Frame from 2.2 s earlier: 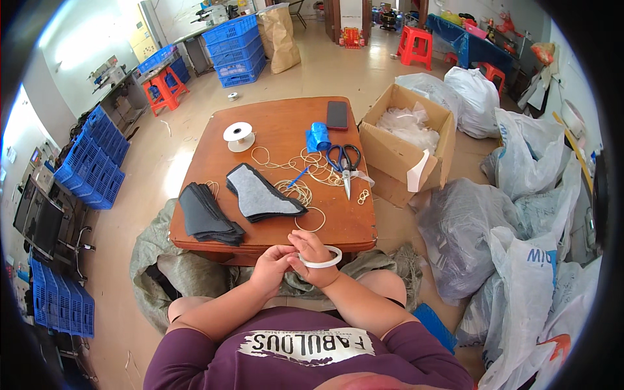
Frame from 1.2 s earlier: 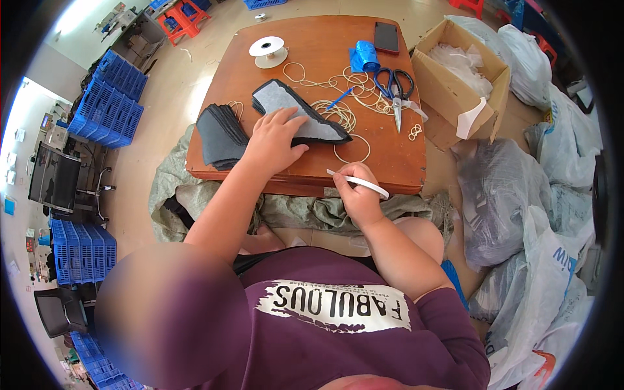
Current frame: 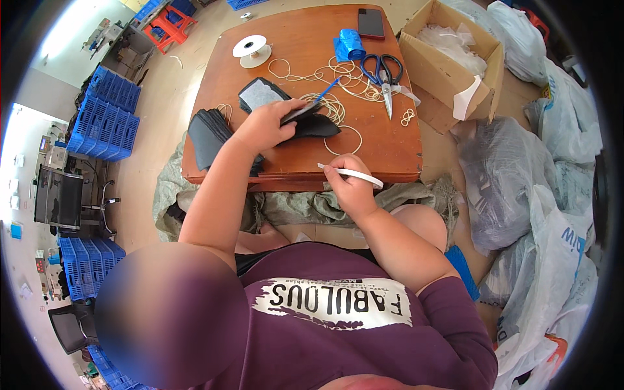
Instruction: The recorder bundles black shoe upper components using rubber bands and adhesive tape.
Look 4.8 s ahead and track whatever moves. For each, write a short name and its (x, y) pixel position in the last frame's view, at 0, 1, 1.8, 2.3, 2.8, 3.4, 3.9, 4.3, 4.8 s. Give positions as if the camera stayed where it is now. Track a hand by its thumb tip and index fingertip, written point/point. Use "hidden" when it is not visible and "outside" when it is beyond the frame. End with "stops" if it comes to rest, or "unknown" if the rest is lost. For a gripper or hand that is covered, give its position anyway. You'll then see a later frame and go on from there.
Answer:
white tape roll: (359, 176) (352, 172) (335, 188) (347, 175) (353, 181) (358, 177) (357, 174) (354, 185) (353, 205)
grey-backed stack of shoe uppers: (281, 105) (182, 136) (277, 177) (294, 169) (283, 183) (297, 211) (294, 210) (287, 211) (296, 209)
left hand: (296, 124)/(302, 106) (185, 145)/(179, 128) (266, 168)/(262, 153) (266, 152)/(283, 137) (292, 172)/(299, 151) (314, 201)/(323, 198) (314, 195)/(322, 195) (309, 198)/(315, 199) (314, 192)/(324, 182)
right hand: (326, 168)/(331, 171) (341, 163)/(339, 166) (321, 202)/(321, 203) (314, 180)/(318, 180) (313, 188)/(321, 185) (316, 184)/(325, 180) (319, 179)/(324, 177) (314, 183)/(323, 175) (321, 185)/(323, 183)

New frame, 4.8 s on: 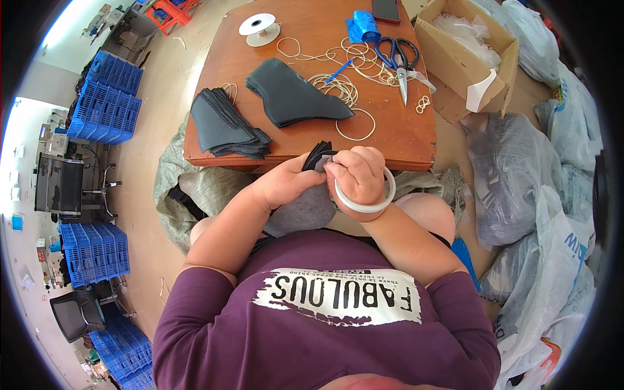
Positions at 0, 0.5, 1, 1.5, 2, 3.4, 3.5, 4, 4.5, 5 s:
white tape roll: (366, 193) (361, 182) (363, 178) (365, 179) (361, 189) (344, 195) (348, 197) (339, 175) (353, 174) (338, 188)
grey-backed stack of shoe uppers: (305, 195) (294, 192) (293, 199) (290, 202) (294, 200) (224, 136) (189, 127) (241, 148) (282, 145) (271, 175)
left hand: (324, 177)/(335, 167) (304, 166)/(318, 156) (312, 187)/(321, 183) (309, 199)/(319, 195) (311, 181)/(327, 175) (170, 108)/(192, 95) (125, 127)/(143, 104) (179, 119)/(193, 103) (271, 144)/(276, 98) (266, 190)/(270, 156)
right hand: (332, 170)/(335, 168) (320, 181)/(329, 178) (325, 172)/(333, 167) (324, 177)/(332, 167) (326, 175)/(325, 170) (326, 219)/(330, 214) (331, 222)/(338, 216) (308, 192)/(316, 192) (326, 193)/(342, 190) (338, 215)/(333, 215)

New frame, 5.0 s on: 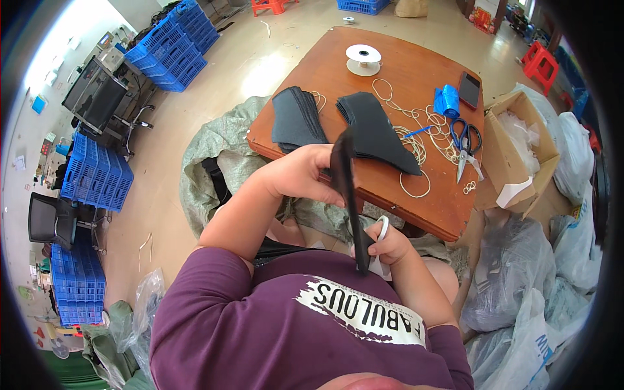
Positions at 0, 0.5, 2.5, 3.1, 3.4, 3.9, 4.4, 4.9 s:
white tape roll: (382, 228) (387, 219) (375, 227) (374, 226) (374, 226) (375, 226) (404, 212) (407, 224)
grey-backed stack of shoe uppers: (348, 195) (264, 41) hidden hidden hidden hidden hidden hidden
stack of black shoe uppers: (375, 134) (375, 134) (378, 136) (388, 138) (384, 135) (375, 136) (372, 128) (372, 128)
left hand: (338, 206)/(354, 179) (260, 65)/(257, 50) (372, 123)/(372, 105) (382, 154)/(395, 145) (377, 139)/(384, 125) (365, 125)/(371, 102) (365, 206)/(376, 188) (368, 217)/(361, 215)
right hand: (373, 250)/(368, 249) (359, 214)/(359, 221) (349, 229)/(351, 228) (346, 228)/(349, 226) (346, 228)/(349, 226) (350, 226)/(350, 224) (378, 205)/(375, 203) (381, 207)/(382, 207)

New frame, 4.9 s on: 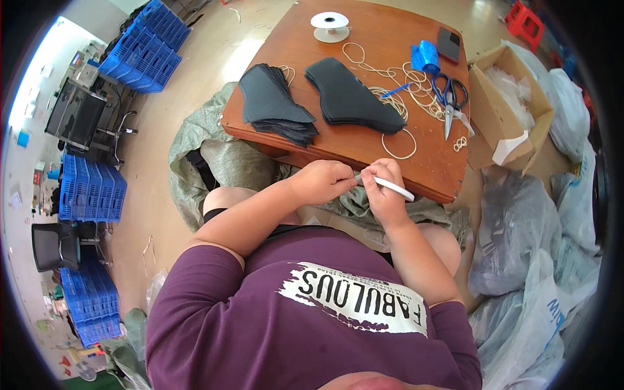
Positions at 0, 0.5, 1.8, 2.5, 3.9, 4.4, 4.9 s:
white tape roll: (394, 188) (350, 208) (354, 185) (430, 152) hidden hidden (417, 157)
fanned stack of black shoe uppers: (273, 105) (273, 105) (273, 105) (273, 105) (301, 104) (297, 119) (278, 123)
left hand: (351, 185)/(344, 184) (366, 198)/(366, 205) (354, 211)/(362, 205) (328, 157)/(340, 153) (287, 97)/(279, 89) (292, 113)/(285, 100) (277, 135)/(283, 102)
right hand: (363, 173)/(365, 173) (393, 179)/(370, 159) (357, 197)/(363, 177) (430, 168)/(440, 166) (296, 80)/(298, 93) (294, 97)/(297, 98) (282, 115)/(308, 90)

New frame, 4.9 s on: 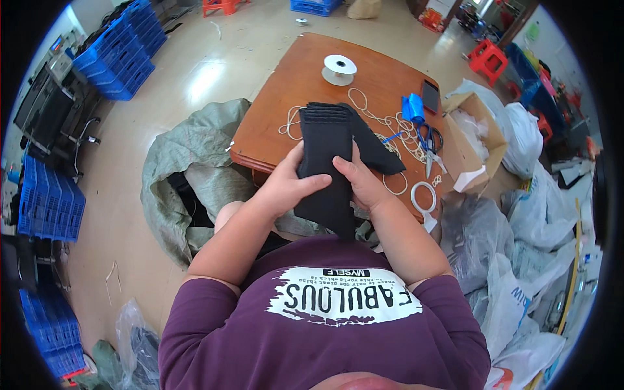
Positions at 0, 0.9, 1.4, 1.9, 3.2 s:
stack of black shoe uppers: (375, 148) (375, 148) (370, 156) (358, 142) (353, 168)
fanned stack of black shoe uppers: (327, 166) (358, 138) (356, 135) (352, 133) (372, 142)
left hand: (329, 177)/(322, 145) (347, 118)/(338, 124) (340, 123)/(326, 131) (352, 134)/(340, 140) (382, 167)/(341, 95)
right hand: (333, 160)/(337, 135) (398, 150)/(395, 157) (386, 130)/(389, 136) (352, 121)/(353, 137) (380, 161)/(385, 118)

